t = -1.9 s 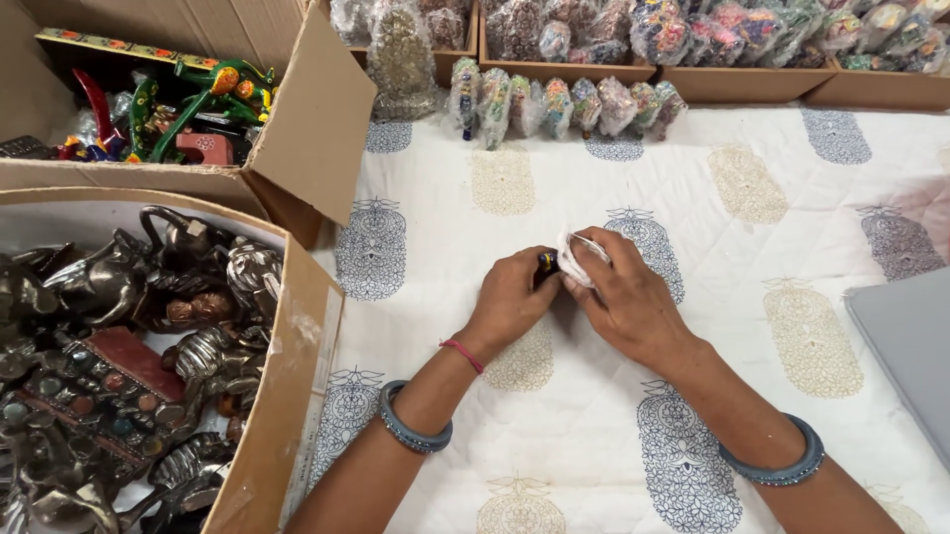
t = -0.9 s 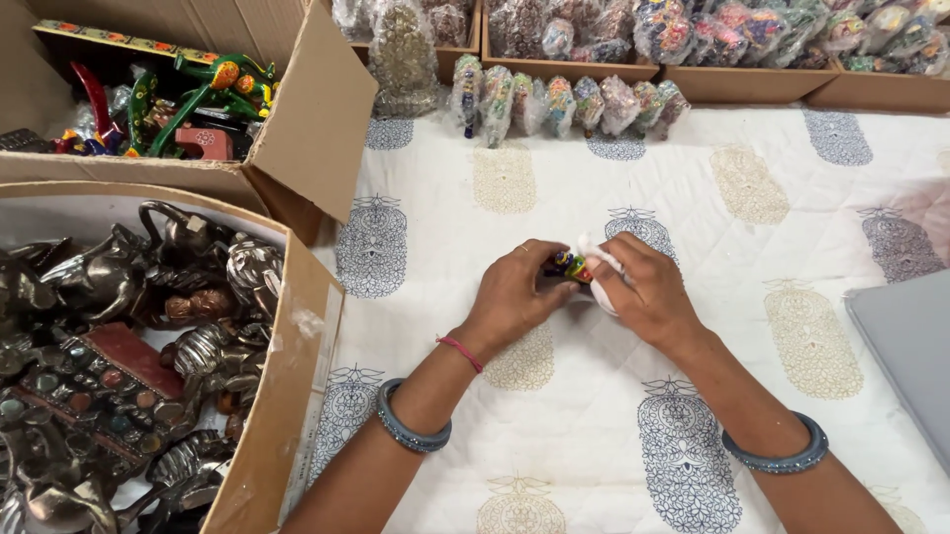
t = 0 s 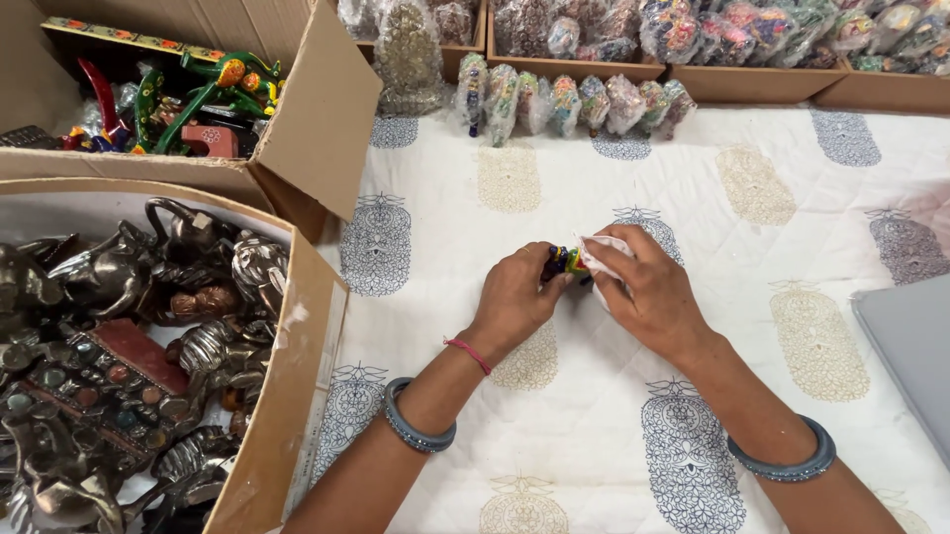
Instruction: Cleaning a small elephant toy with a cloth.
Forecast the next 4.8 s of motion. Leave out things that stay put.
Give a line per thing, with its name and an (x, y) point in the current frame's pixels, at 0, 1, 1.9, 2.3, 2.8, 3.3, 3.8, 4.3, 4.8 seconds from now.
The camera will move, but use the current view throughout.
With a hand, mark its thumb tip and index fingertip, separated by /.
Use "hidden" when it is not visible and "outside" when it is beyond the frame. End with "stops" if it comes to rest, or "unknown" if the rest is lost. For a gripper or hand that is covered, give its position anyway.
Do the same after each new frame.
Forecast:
white cloth: (601, 257) (587, 273) (609, 281) (600, 277) (601, 285) (606, 289) (606, 287) (601, 286) (624, 269)
left hand: (568, 277)/(552, 265) (556, 270)/(544, 265) (592, 299)/(558, 231) (582, 294)/(557, 235) (591, 306)/(561, 234) (590, 315)/(571, 239) (595, 319)/(577, 245) (593, 313)/(566, 247) (582, 283)/(544, 239)
right hand: (596, 274)/(587, 245) (585, 292)/(575, 268) (587, 266)/(607, 279) (586, 265)/(589, 253) (587, 269)/(581, 264) (582, 295)/(576, 270) (586, 298)/(582, 277) (577, 285)/(576, 272) (600, 253)/(610, 268)

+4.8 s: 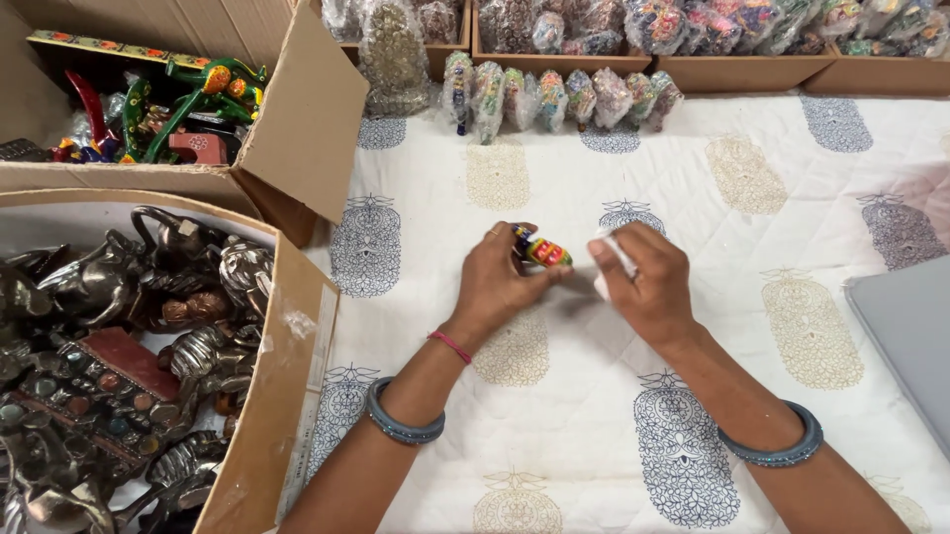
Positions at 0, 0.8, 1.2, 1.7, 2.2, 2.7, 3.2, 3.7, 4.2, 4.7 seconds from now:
small painted elephant toy: (543, 251) (551, 259) (553, 264) (556, 263) (561, 273) (558, 267) (562, 270) (542, 262) (561, 269) (546, 262)
white cloth: (613, 264) (596, 271) (586, 266) (608, 256) (589, 268) (590, 257) (602, 260) (578, 271) (614, 245) (579, 285)
left hand: (571, 278)/(533, 236) (576, 291)/(542, 222) (565, 297)/(544, 216) (562, 298)/(542, 212) (571, 311)/(563, 224) (570, 305)/(559, 233) (576, 303)/(552, 246) (557, 284)/(540, 262) (561, 288)/(539, 269) (556, 280)/(539, 268)
right hand: (588, 249)/(599, 263) (572, 264)/(592, 270) (568, 265)/(579, 255) (600, 238)/(605, 238) (582, 252)/(592, 243) (584, 253)/(591, 230) (578, 269)/(589, 258) (563, 296)/(561, 258) (596, 250)/(597, 243) (579, 304)/(567, 276)

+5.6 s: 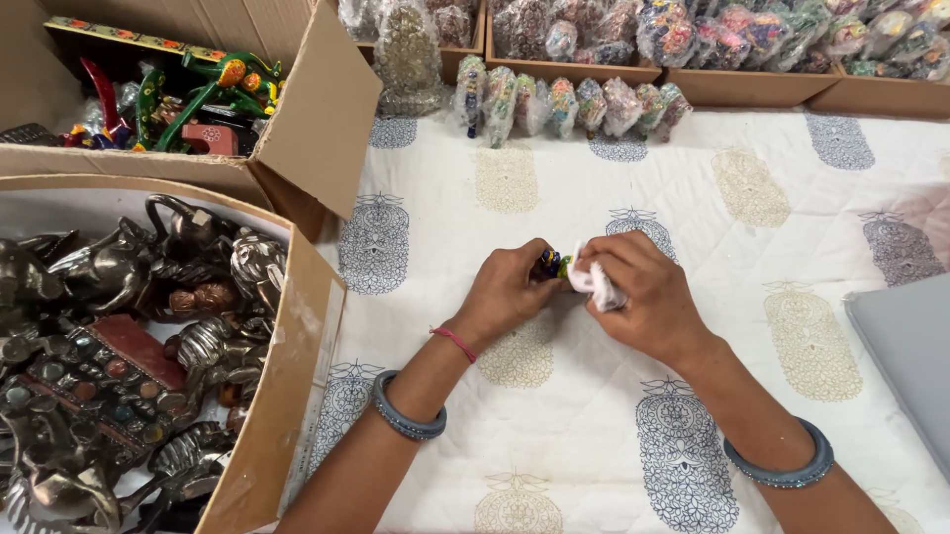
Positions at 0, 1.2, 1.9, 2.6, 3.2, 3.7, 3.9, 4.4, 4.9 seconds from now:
small painted elephant toy: (558, 266) (561, 260) (563, 260) (575, 251) (570, 251) (567, 247) (565, 250) (551, 245) (554, 253)
white cloth: (594, 280) (600, 269) (606, 266) (626, 252) (617, 263) (612, 261) (606, 264) (620, 259) (595, 280)
left hand: (566, 284)/(547, 269) (570, 277)/(553, 260) (568, 280)/(551, 263) (565, 268)/(558, 265) (559, 255)/(556, 266) (557, 255)/(550, 258) (559, 258)/(551, 259) (546, 249)/(542, 239) (549, 256)/(546, 245)
right hand: (591, 301)/(584, 269) (597, 291)/(589, 256) (598, 276)/(589, 240) (610, 262)/(600, 239) (589, 263)/(601, 248) (583, 274)/(598, 242) (580, 277)/(596, 250) (587, 265)/(602, 239) (575, 299)/(575, 262)

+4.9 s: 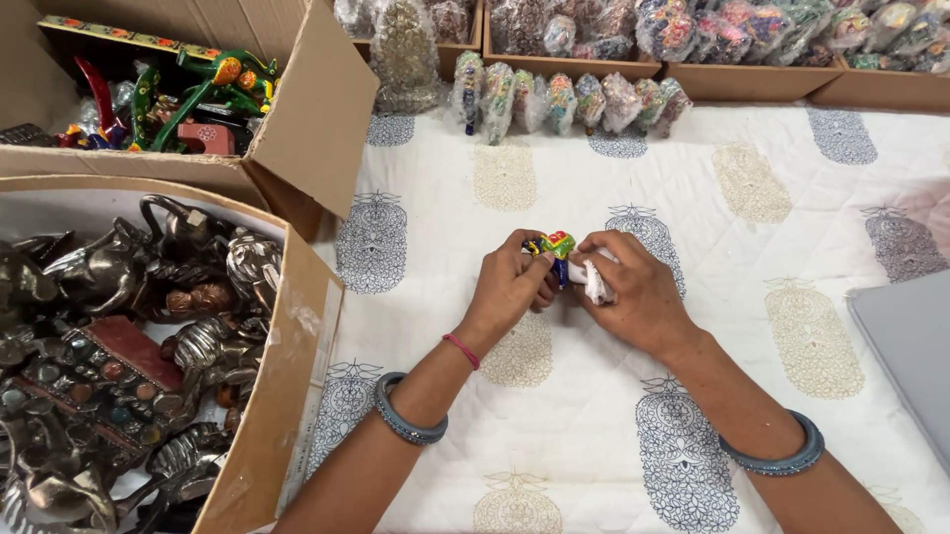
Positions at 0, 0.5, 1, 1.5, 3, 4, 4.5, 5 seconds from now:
white cloth: (595, 277) (595, 290) (595, 275) (598, 276) (586, 275) (585, 289) (611, 262) (603, 275)
left hand: (548, 254)/(546, 243) (550, 257)/(548, 242) (569, 253)/(558, 231) (571, 254)/(568, 234) (557, 265)/(547, 246) (556, 287)/(555, 247) stops
right hand: (575, 297)/(575, 260) (586, 305)/(587, 282) (569, 293)/(578, 245) (575, 292)/(578, 240) (573, 296)/(570, 253) (580, 307)/(569, 276) (597, 283)/(591, 248) (599, 299)/(591, 262)

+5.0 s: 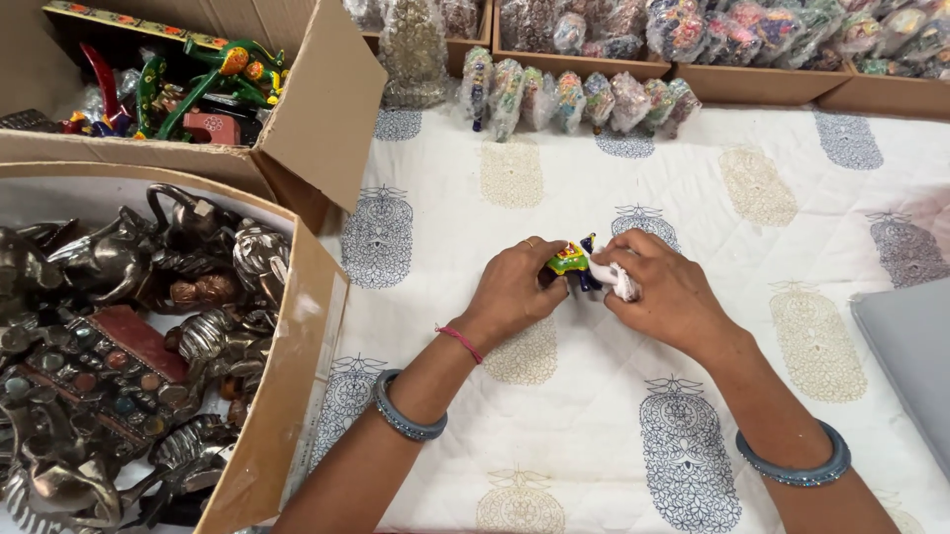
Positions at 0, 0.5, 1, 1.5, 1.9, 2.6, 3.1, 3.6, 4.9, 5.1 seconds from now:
small painted elephant toy: (572, 263) (574, 264) (569, 262) (572, 264) (573, 263) (579, 296) (580, 282) (574, 291) (577, 269) (577, 263)
white cloth: (612, 276) (620, 267) (596, 292) (608, 303) (619, 278) (598, 304) (610, 276) (598, 289) (643, 285) (689, 249)
left hand: (561, 287)/(564, 247) (562, 269)/(565, 250) (560, 271)/(567, 250) (558, 272)/(565, 253) (558, 261)/(561, 251) (555, 266)/(564, 252) (584, 311)/(582, 232) (576, 309)/(575, 222) (560, 295)/(590, 220) (565, 283)/(583, 239)
right hand: (607, 300)/(600, 263) (604, 277)/(601, 241) (593, 306)/(577, 276) (603, 324)/(596, 303) (606, 291)/(597, 259) (598, 320)/(578, 290) (598, 294)/(594, 267) (589, 292)/(584, 262) (611, 284)/(605, 254) (630, 254)/(643, 226)

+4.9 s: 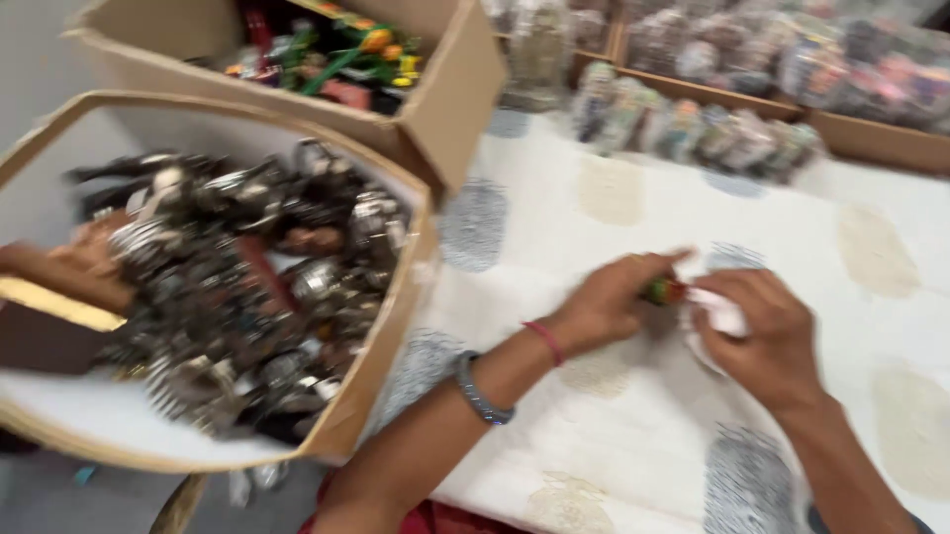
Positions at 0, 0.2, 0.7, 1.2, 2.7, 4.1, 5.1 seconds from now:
small painted elephant toy: (663, 291) (662, 286) (668, 279) (654, 295) (796, 337) (814, 316) (814, 316)
white cloth: (712, 322) (770, 294) (552, 218) (512, 276) stops
clear bubble wrap piece: hidden hidden hidden hidden hidden (797, 375) (774, 387)
left hand: (640, 313)/(688, 244) (645, 303)/(673, 263) (644, 304)/(649, 257) (641, 317)/(661, 279) (788, 357)/(796, 314) (814, 320)/(800, 291) (824, 334)/(835, 321)
right hand: (698, 310)/(697, 280) (725, 284)/(744, 259) (506, 254)/(507, 188) (648, 326)/(643, 274) outside (846, 335)/(841, 333) (828, 359)/(832, 337)

